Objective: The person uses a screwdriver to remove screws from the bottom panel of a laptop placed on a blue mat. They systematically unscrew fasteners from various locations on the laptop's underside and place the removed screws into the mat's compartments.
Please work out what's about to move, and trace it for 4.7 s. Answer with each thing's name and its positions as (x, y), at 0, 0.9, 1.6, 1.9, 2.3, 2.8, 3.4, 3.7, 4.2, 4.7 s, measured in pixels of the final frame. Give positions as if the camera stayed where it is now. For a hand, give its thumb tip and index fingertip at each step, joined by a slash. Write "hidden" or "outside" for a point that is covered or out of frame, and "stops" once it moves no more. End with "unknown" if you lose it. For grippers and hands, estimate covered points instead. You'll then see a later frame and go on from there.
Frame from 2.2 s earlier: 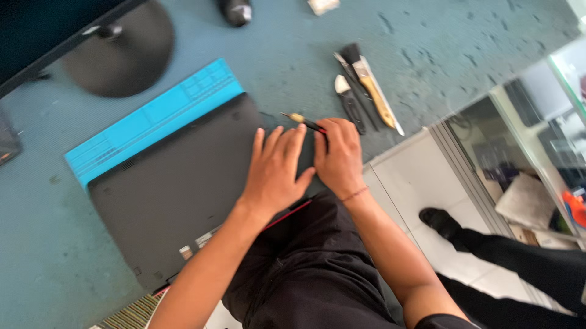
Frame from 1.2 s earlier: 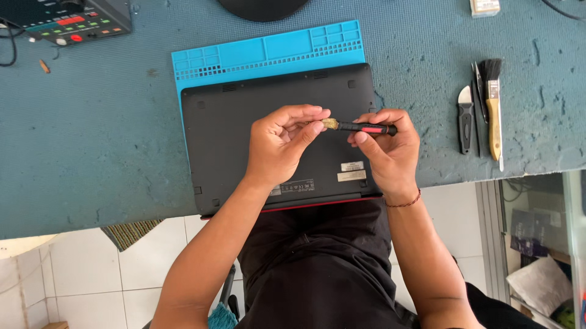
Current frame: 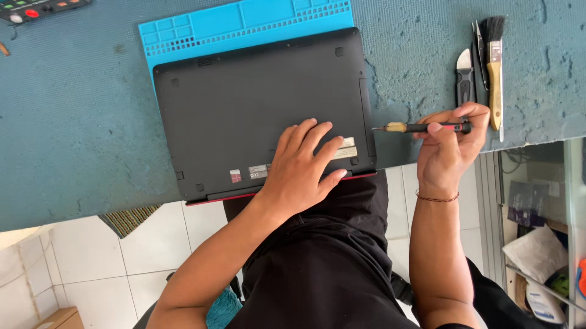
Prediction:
black and red precision screwdriver: (421, 128) (405, 159) (382, 167) (380, 165) (379, 162) (392, 153) (392, 156) (390, 162) (389, 155) (389, 153)
left hand: (342, 171)/(339, 140) (348, 170)/(366, 167) (347, 172)/(373, 167) stops
right hand: (434, 125)/(457, 117) (403, 151)/(417, 152) (383, 173)/(395, 171) (388, 169)/(380, 179) (382, 163)/(401, 159) (372, 155)/(401, 152) (376, 156)/(401, 155) (394, 167)/(393, 159) (379, 156)/(397, 153) (374, 152)/(400, 153)

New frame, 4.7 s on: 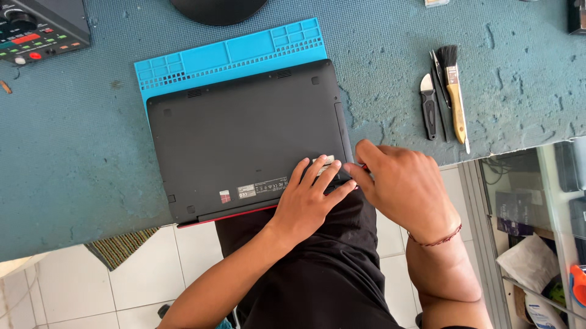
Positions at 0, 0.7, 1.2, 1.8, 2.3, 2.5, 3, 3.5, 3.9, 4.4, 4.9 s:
black and red precision screwdriver: (363, 167) (362, 173) hidden hidden (372, 171) (369, 174) (373, 173) (376, 170) (373, 171) (369, 176) (380, 172)
right hand: (350, 166)/(372, 167) (358, 171)/(369, 172) (363, 167)/(372, 176) (358, 167)/(369, 161) (364, 170)/(371, 166) (363, 176)/(369, 173) (362, 172)/(371, 169) (366, 168)/(375, 165) (363, 171)/(372, 167) (372, 185)/(369, 171) (376, 170)/(378, 160)

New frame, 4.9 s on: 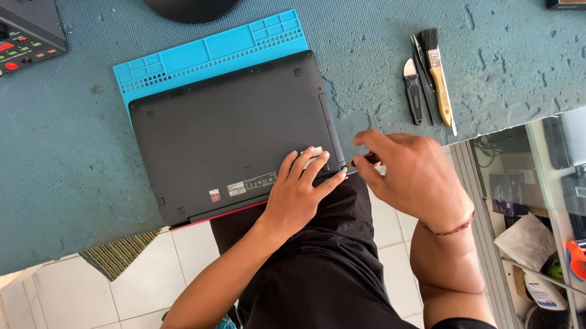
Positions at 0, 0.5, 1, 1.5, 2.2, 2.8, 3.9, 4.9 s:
black and red precision screwdriver: (365, 160) (340, 146) (303, 115) (283, 79) (315, 135) (299, 172) hidden hidden
small black screw: hidden (291, 163) (256, 127) (239, 92) (218, 50) stops
left hand: (321, 179)/(343, 172) (296, 169)/(292, 156) (256, 131)/(260, 129) (229, 51)/(234, 54) (248, 142)/(249, 132) (280, 193)/(276, 185) stops
right hand: (361, 158)/(362, 148) (346, 133)/(347, 137) (304, 111)/(309, 106) (289, 79)/(291, 75) (318, 130)/(326, 125) (294, 167)/(305, 167) (269, 182)/(283, 185) (267, 182)/(280, 182)

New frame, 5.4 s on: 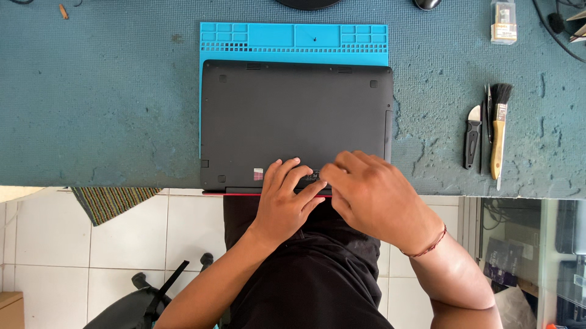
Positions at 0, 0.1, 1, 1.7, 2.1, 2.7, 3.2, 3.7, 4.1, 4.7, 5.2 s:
black and red precision screwdriver: hidden hidden hidden hidden hidden hidden hidden (357, 171) (374, 170) (392, 137) (390, 133)
left hand: (323, 195)/(321, 183) (324, 194)/(321, 183) (323, 194)/(321, 182) (324, 195)/(322, 182) (324, 193)/(320, 183) (324, 193)/(322, 180) (324, 194)/(322, 182) (328, 196)/(320, 182) (326, 186)/(321, 174) (307, 94)/(312, 93) (305, 40)/(308, 47)
right hand: (333, 182)/(335, 186) (330, 174)/(344, 175) (329, 179)/(339, 184) (335, 186)/(337, 180) (322, 180)/(335, 174) (325, 184)/(331, 175) (333, 180)/(334, 179) (355, 166)/(356, 160) (390, 154)/(384, 165) (416, 130)/(408, 137) (413, 127)/(405, 136)

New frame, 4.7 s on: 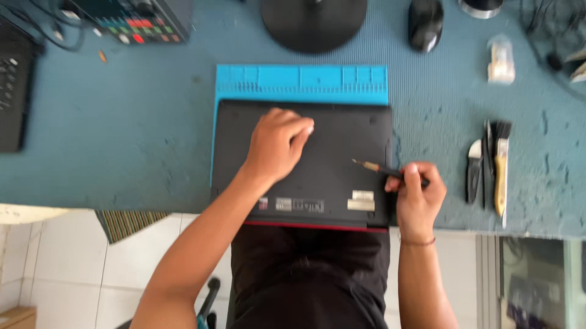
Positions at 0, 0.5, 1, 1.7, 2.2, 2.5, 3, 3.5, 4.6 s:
black and red precision screwdriver: (389, 171) (387, 167) (380, 170) (283, 195) (288, 193) (281, 198) (268, 205) (260, 207) hidden
left hand: (308, 130)/(313, 129) (309, 80)/(311, 86) (280, 128)/(281, 113) (241, 223)/(228, 200) (245, 221)/(235, 203) (256, 217)/(253, 210) (256, 216)/(257, 214) (255, 217)/(258, 213) (259, 224)/(258, 212)
right hand: (413, 164)/(405, 172) (408, 162)/(401, 170) (398, 164)/(394, 171) (276, 191)/(291, 186) (287, 186)/(296, 182) (280, 192)/(284, 190) (263, 200)/(268, 200) (253, 203)/(265, 204) (245, 215)/(258, 217)

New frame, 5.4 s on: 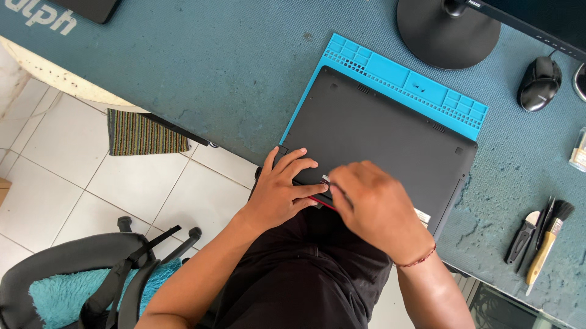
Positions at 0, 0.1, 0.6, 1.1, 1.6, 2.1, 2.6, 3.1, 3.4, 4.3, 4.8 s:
black and red precision screwdriver: hidden hidden (348, 184) (345, 186) (342, 188) (348, 182) (342, 188) (340, 187) (340, 187) (350, 183) (369, 183)
right hand: (330, 189)/(337, 188) (333, 192)/(334, 188) (333, 184)/(348, 178) (328, 184)/(336, 185) (335, 189)/(339, 181) (338, 180)/(349, 172) (331, 188)/(337, 179) (336, 189)/(337, 178) (338, 189)/(338, 180) (340, 180)/(349, 172) (363, 182)/(366, 168)

